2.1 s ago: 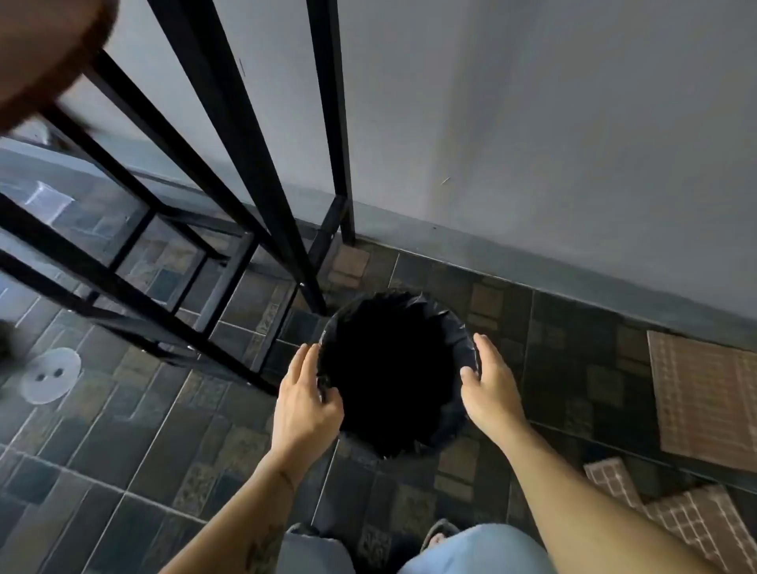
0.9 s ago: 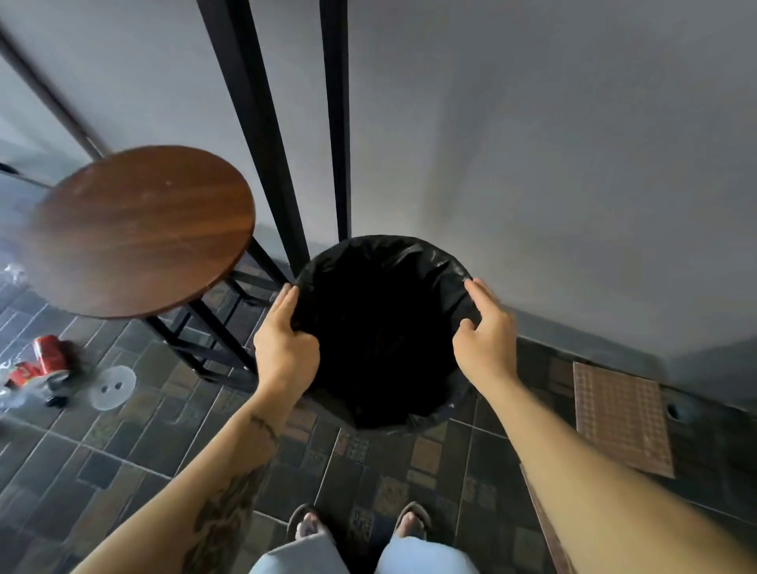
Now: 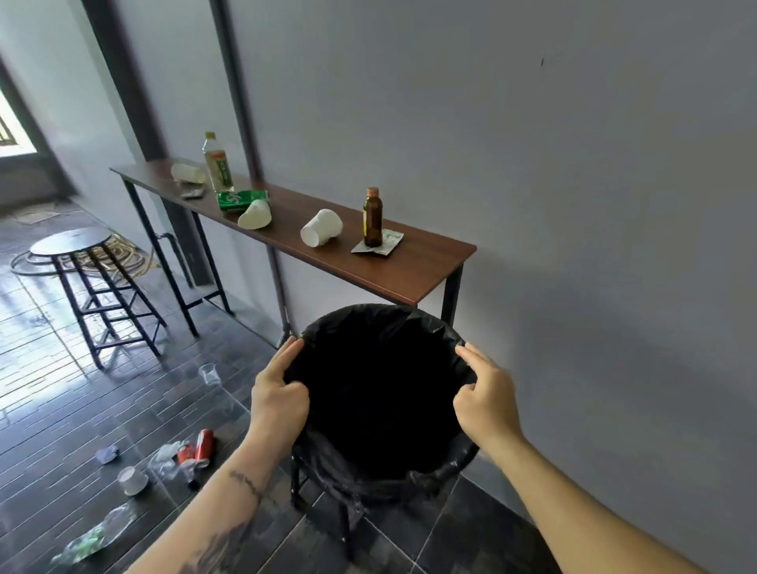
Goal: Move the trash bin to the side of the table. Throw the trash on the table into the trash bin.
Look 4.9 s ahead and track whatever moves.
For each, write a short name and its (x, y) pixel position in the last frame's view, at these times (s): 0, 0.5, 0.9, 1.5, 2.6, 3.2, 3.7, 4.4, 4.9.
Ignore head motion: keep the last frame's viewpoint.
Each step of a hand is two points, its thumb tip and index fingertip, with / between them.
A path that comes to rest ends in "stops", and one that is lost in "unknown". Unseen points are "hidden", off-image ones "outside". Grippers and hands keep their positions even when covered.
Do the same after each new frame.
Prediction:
black lined trash bin: (381, 400) (255, 369) (193, 337) (220, 319) (276, 302) (243, 310) (196, 299) (206, 289) (202, 290)
small brown glass bottle: (373, 219) (373, 219) (373, 219) (373, 219) (370, 221) (262, 253) (232, 273) (191, 299) (191, 299)
flat silver wrapper: (381, 244) (381, 244) (381, 244) (381, 244) (364, 253) (273, 304) (243, 337) stops
white paper cup: (321, 227) (321, 227) (321, 227) (321, 227) (321, 227) (321, 227) (321, 227) (339, 231) (259, 253)
left hand: (292, 399)/(304, 338) (155, 371)/(167, 314) (106, 330)/(124, 286) (153, 307)/(166, 272) (220, 293)/(229, 265) (190, 296)/(207, 268) (133, 289)/(146, 261) (145, 280)/(156, 255) (145, 276)/(152, 253)
right hand: (477, 395)/(460, 346) (344, 339)/(332, 304) (267, 306)/(270, 274) (314, 251)/(331, 231) (366, 236)/(375, 229) (257, 276)/(264, 276) (207, 296)/(225, 286) (296, 232)/(313, 211) (214, 238)/(213, 213)

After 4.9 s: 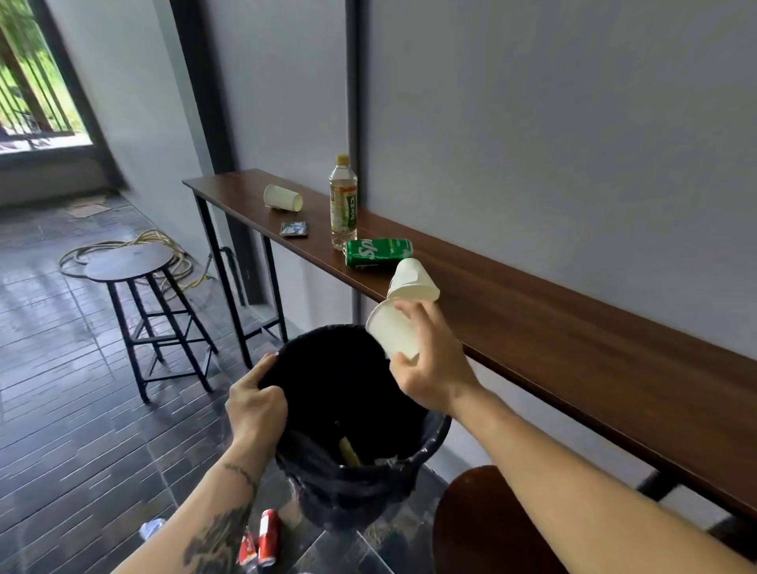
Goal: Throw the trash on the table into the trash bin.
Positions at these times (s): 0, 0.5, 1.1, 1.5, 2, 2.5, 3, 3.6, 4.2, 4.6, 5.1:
black lined trash bin: (355, 424) (293, 382) (244, 369) (240, 363) (267, 342) (292, 337) (273, 335) (251, 327) (280, 302) (257, 299) (227, 301)
white paper cup: (393, 328) (286, 406) (286, 406) (286, 406) (286, 406) (286, 406) (286, 406) hidden hidden hidden hidden
white paper cup: (413, 281) (393, 281) (404, 281) (253, 346) (253, 333) (253, 333) (253, 333) (253, 333) (253, 333) hidden hidden
green soda can: (377, 251) (377, 251) (377, 251) (377, 251) (371, 252) (366, 252) (279, 337) (218, 246) stops
tea bottle with yellow cap: (343, 204) (343, 204) (343, 204) (343, 204) (343, 204) (343, 204) (343, 204) (343, 204) (329, 204) (248, 303) (227, 316)
left hand: (272, 401)/(277, 353) (213, 363)/(230, 318) (173, 346)/(196, 307) (176, 338)/(195, 303) (201, 324)/(208, 294) (226, 324)/(228, 292) (211, 325)/(213, 289) (185, 307)/(194, 280) (219, 295)/(224, 266) (196, 294)/(199, 264) (161, 292)/(159, 263)
right hand: (399, 356)/(395, 310) (352, 295)/(366, 261) (395, 290)/(396, 270) (248, 354)/(250, 316) (338, 260)/(340, 225) (364, 259)/(365, 236) (276, 309)/(278, 280) (321, 233)/(351, 205) (312, 210)/(323, 187) (233, 289)/(238, 270) (230, 259)/(236, 245)

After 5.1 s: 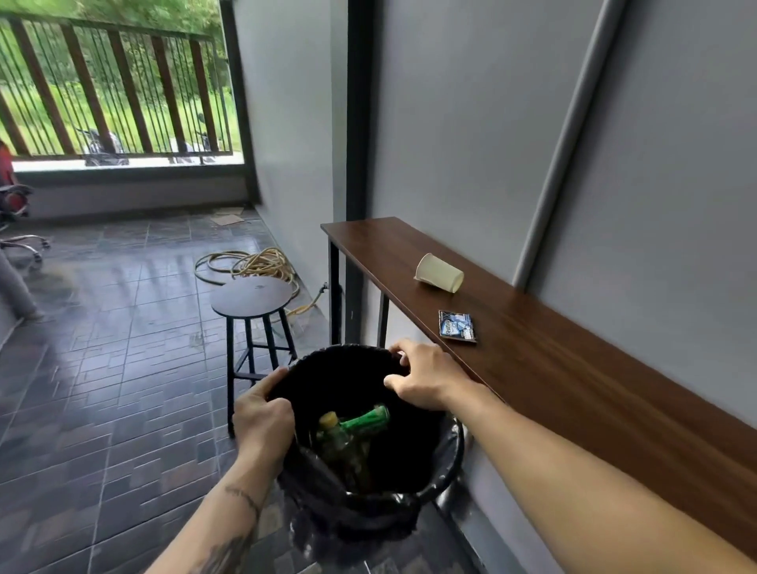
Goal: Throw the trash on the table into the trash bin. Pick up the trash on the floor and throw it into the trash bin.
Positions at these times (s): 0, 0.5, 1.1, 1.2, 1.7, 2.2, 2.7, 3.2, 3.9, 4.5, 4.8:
black lined trash bin: (369, 444) (368, 427) (368, 383) (365, 382) (372, 375) (361, 371) (280, 416) outside outside outside outside
small blue packet: (457, 327) (453, 325) (371, 332) (368, 354) hidden hidden hidden hidden hidden hidden hidden
cream paper cup: (439, 273) (439, 273) (439, 273) (439, 273) (433, 269) (395, 264) (289, 387) outside stops
left hand: (289, 414)/(295, 368) (292, 400)/(293, 360) (308, 366)/(303, 333) (306, 364)/(300, 333) (311, 357)/(302, 329) (294, 360)/(287, 332) (193, 414)/(197, 368) outside outside outside outside
right hand: (386, 381)/(391, 351) (442, 342)/(456, 320) (375, 342)/(368, 322) (364, 357)/(357, 338) (433, 281)/(437, 255) (405, 278)/(406, 256) (288, 380)/(281, 345) (206, 505)/(224, 456) (175, 565)/(179, 529) outside outside

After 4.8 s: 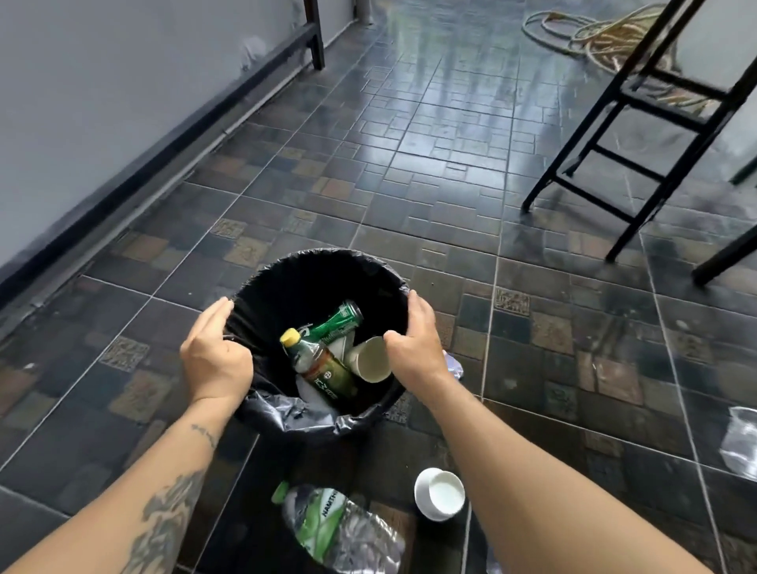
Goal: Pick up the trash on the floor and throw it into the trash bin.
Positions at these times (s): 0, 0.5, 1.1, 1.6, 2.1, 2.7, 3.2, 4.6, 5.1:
clear water bottle with green label: (341, 530) (341, 530) (341, 530) (352, 531) (379, 509) (380, 478) (427, 440) (353, 347) (353, 347)
crumpled bluish paper: (453, 366) (453, 366) (453, 366) (453, 366) (455, 359) (458, 406) (435, 306) hidden hidden
clear plastic cup with white tissue: (515, 535) (515, 535) (515, 535) (515, 535) (515, 535) (515, 535) (515, 535) (511, 531) (498, 530)
left hand: (221, 345)/(225, 308) (229, 338)/(235, 308) (310, 513)/(321, 475) (314, 553)/(356, 476) (360, 529)/(376, 459) (375, 511)/(370, 432) (405, 543)/(395, 394) (458, 532)/(475, 473) (428, 509)/(448, 470)
right hand: (394, 337)/(411, 295) (393, 330)/(405, 287) (418, 390)/(415, 379) (436, 425)/(432, 387) (446, 414)/(435, 373) (464, 431)/(450, 413) (419, 313)/(416, 295) (509, 513)/(532, 476) (488, 488)/(491, 472)

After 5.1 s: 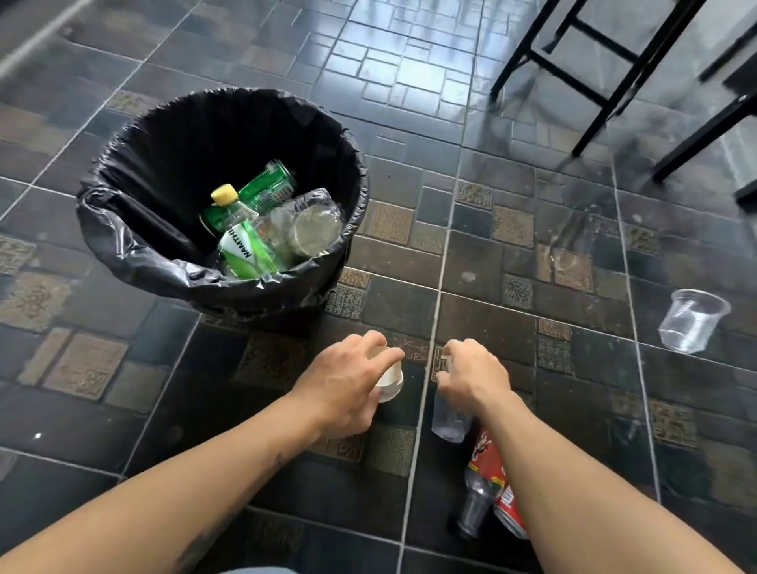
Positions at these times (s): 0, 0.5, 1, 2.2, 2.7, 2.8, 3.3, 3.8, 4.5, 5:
white paper cup: (387, 376) (300, 144) (206, 237) (191, 245) stops
clear plastic cup with white tissue: (451, 411) (420, 125) (282, 234) (269, 245) stops
clear bottle with red label: (483, 476) (483, 476) (483, 476) (483, 476) (488, 465) (482, 463) (469, 425) (354, 147) (204, 197) (204, 197)
red soda can: (512, 511) (512, 511) (512, 511) (512, 511) (534, 479) (531, 479) (522, 411) (432, 81) (299, 150) (299, 150)
left hand: (378, 389)/(400, 351) (247, 150)/(274, 43) (171, 230)/(182, 184) (470, 347)/(486, 328) (487, 459)/(512, 418) (474, 450)/(506, 413) (441, 396)/(474, 375) (276, 134)/(282, 37) (196, 141)/(231, 121) (540, 168)/(574, 167)
right hand: (442, 371)/(446, 357) (411, 53)/(444, 1) (250, 247)/(256, 212) (521, 362)/(541, 341) (529, 453)/(563, 426) (526, 457)/(555, 427) (514, 389)/(530, 354) (428, 56)/outside (353, 141)/(364, 112) (625, 241)/(634, 201)

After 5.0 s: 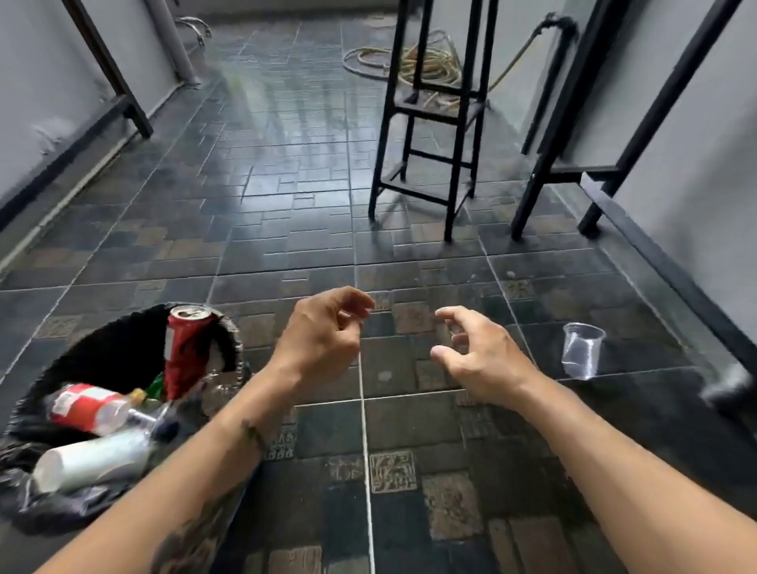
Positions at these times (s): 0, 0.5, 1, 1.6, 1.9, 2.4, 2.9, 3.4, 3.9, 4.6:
black lined trash bin: (124, 414) (124, 414) (124, 414) (124, 414) (124, 414) (124, 414) (124, 414) (124, 414) (124, 414) (99, 361)
empty clear plastic cup: (582, 350) (582, 350) (582, 350) (579, 344) (570, 333) (457, 292) (228, 375) (146, 356) (161, 366) (161, 366)
left hand: (352, 319)/(374, 312) (604, 354)/(614, 346) (514, 351)/(505, 329) (476, 382)/(458, 340) (472, 353)/(455, 331) (374, 297)/(379, 300) (21, 420)/(75, 390) outside (11, 389)/(22, 355) outside/(18, 319)
right hand: (430, 349)/(434, 313) (675, 406)/(688, 376) (583, 358)/(614, 335) (564, 353)/(584, 317) (560, 341)/(581, 293) (437, 286)/(487, 204) (153, 383)/(218, 293) (34, 345)/(95, 296) (185, 351)/(223, 317) (225, 351)/(241, 305)

